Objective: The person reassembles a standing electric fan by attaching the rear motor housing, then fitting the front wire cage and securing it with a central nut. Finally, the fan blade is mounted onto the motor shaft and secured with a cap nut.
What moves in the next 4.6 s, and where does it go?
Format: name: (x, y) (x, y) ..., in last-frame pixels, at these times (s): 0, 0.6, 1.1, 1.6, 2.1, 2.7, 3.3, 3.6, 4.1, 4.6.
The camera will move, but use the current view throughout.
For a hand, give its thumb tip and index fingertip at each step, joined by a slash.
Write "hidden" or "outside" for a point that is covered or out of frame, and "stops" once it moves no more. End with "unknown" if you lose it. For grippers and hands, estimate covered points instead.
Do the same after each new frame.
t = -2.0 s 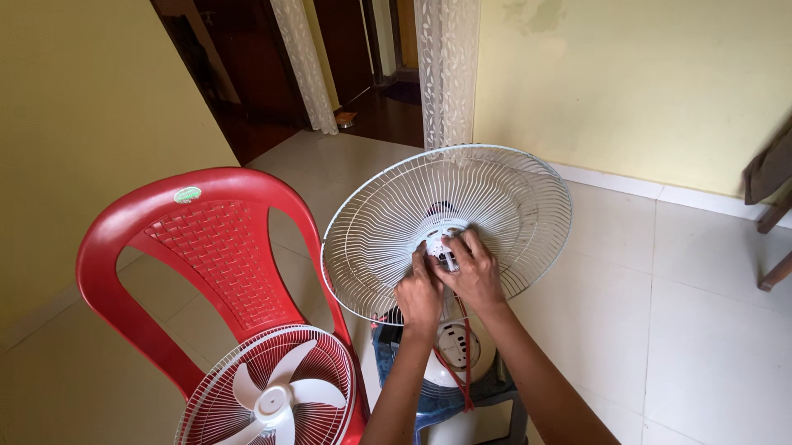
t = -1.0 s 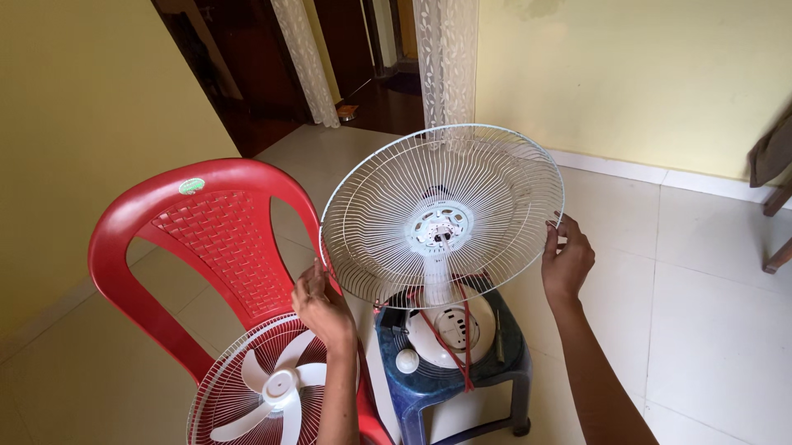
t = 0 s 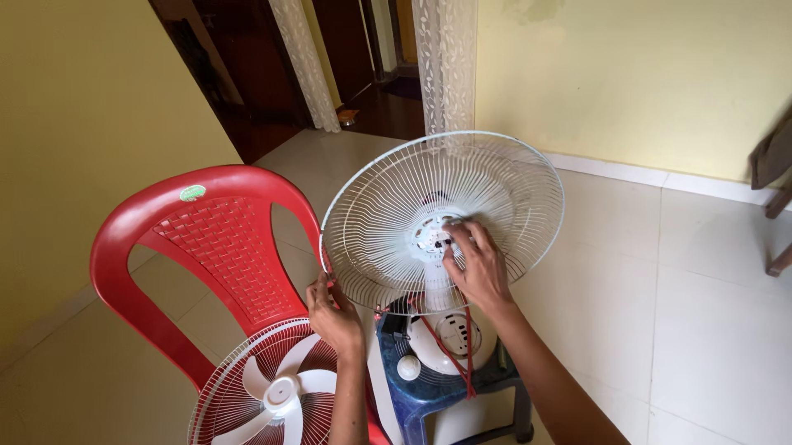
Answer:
left hand: (333, 287)/(322, 271) (336, 286)/(325, 272) (339, 285)/(326, 268) (388, 298)/(357, 278) (387, 300)/(366, 272) (416, 253)/(420, 232) (420, 256)/(419, 235) (421, 259)/(422, 234) (389, 341)/(384, 311) (388, 342)/(375, 312)
right hand: (450, 249)/(448, 226) (434, 245)/(447, 230) (436, 270)/(453, 232) (453, 291)/(481, 249) (454, 289)/(480, 247) (437, 254)/(445, 231) (437, 253)/(449, 235) (436, 251)/(447, 229) (469, 302)/(487, 264) (457, 318)/(468, 279)

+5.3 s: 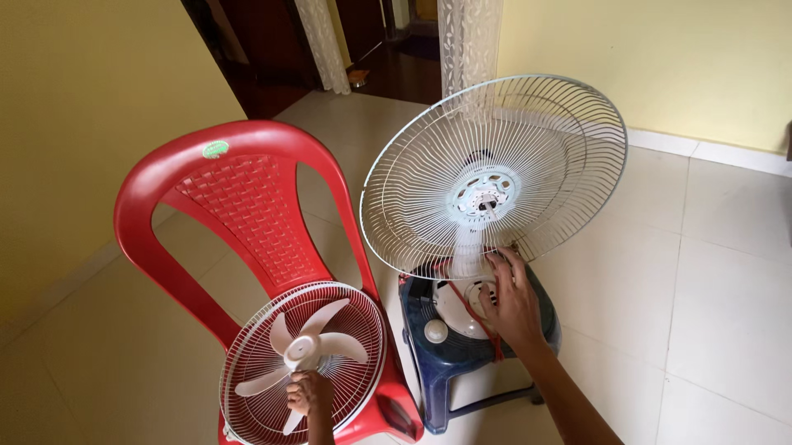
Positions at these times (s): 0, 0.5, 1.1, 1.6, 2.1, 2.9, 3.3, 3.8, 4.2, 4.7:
white five-blade fan propeller: (302, 352) (202, 295) (558, 236) (552, 250) (516, 248) (532, 223) (563, 223) (529, 218) (525, 218) (503, 219)
left hand: (317, 379)/(289, 380) (291, 339)/(229, 326) (510, 287)/(496, 260) (405, 227)/(380, 205) (391, 171)/(403, 126) (443, 170)/(446, 134) (441, 169)/(445, 136) (440, 172)/(443, 135) (437, 172)/(440, 137) (416, 170)/(426, 137)
right hand: (484, 285)/(491, 255) (482, 269)/(494, 232) (521, 272)/(581, 214) (516, 270)/(564, 230) (495, 272)/(540, 228) (555, 245)/(563, 203) (612, 235)/(583, 203) (540, 236)/(557, 196) (539, 234)/(557, 195) (503, 244)/(539, 195)

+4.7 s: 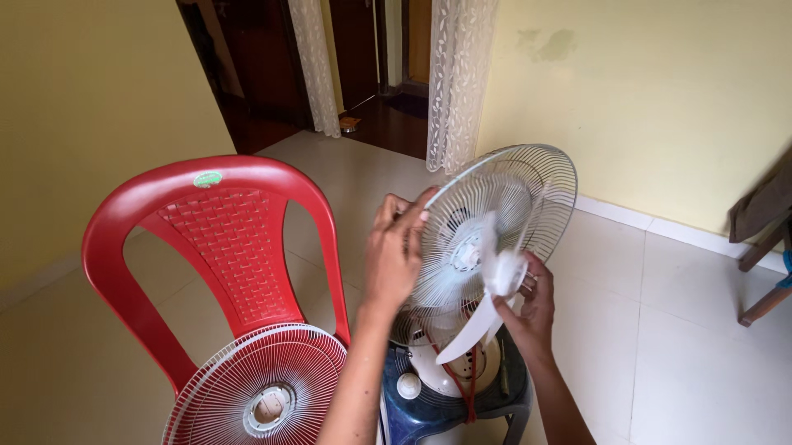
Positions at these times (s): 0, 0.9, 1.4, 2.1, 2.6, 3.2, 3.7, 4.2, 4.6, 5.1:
pale blue rear wire fan guard: (485, 230) (497, 233) (503, 233) (496, 226) (486, 224) (494, 222) (483, 221) (494, 225) (498, 225) (476, 222)
white five-blade fan propeller: (501, 273) (474, 271) (474, 269) (474, 266) (479, 263) (473, 262) stops
left hand: (420, 220)/(432, 191) (395, 203)/(410, 184) (404, 199)/(412, 186) (397, 194)/(411, 179) (397, 192)/(409, 180) (393, 195)/(408, 181) (391, 210)/(410, 176) (388, 207)/(410, 178) (391, 207)/(411, 179) (387, 201)/(407, 173)
right hand: (492, 296)/(527, 252) (461, 291)/(481, 252) (461, 292)/(474, 254) (469, 292)/(468, 259) (469, 258)/(500, 258) (450, 274)/(494, 250) (453, 291)/(487, 239) (452, 278)/(493, 249) (472, 256)/(491, 265) (472, 259)/(489, 259)

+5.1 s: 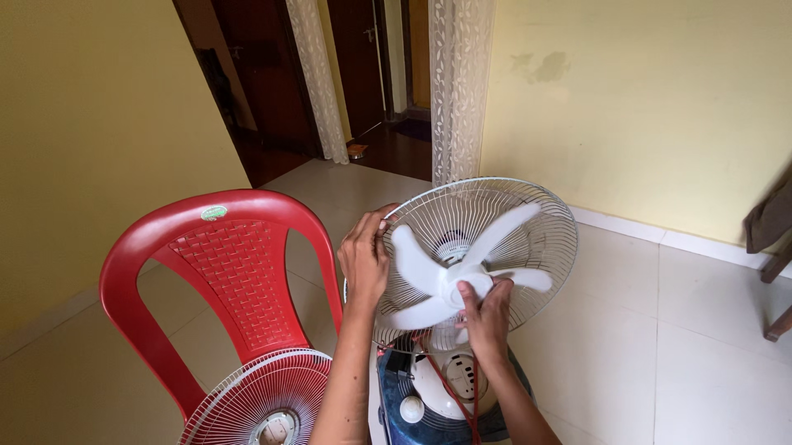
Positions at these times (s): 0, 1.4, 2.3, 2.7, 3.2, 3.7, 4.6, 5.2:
left hand: (376, 232)/(392, 206) (408, 229)/(392, 212) (465, 291)/(379, 221) (463, 289)/(391, 219) stops
right hand: (463, 284)/(484, 283) (445, 304)/(479, 267) (460, 304)/(481, 275) (463, 303)/(484, 275) (502, 292)/(524, 266) (494, 288)/(500, 267) (484, 296)/(495, 274) (460, 337)/(474, 324)

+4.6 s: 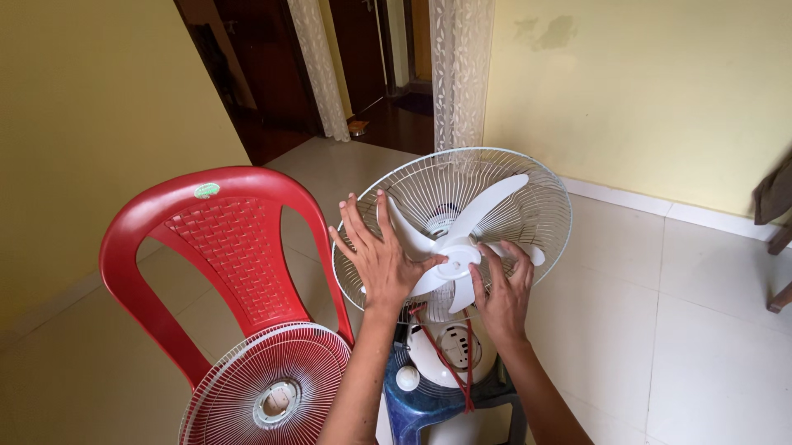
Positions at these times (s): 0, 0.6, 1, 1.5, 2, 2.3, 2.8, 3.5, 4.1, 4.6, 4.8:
white round cap nut: (407, 378) (407, 378) (405, 380) (463, 317) (480, 289) (462, 277) (460, 270) stops
right hand: (471, 267)/(482, 245) (449, 307)/(462, 295) (417, 382)/(399, 373) (464, 329)/(468, 312) (482, 302)/(493, 282) (462, 293)/(472, 275) (460, 287)/(469, 269) stops

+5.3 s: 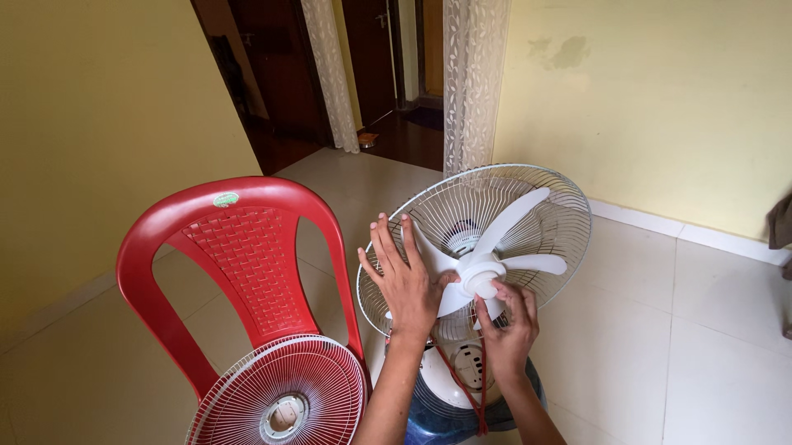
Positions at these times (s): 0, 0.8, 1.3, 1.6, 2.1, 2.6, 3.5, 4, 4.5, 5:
right hand: (479, 298)/(495, 280) (478, 300)/(499, 284) (473, 301)/(494, 283) (475, 297)/(493, 282) (471, 298)/(484, 277) (466, 297)/(478, 277) (464, 294)/(480, 276) stops

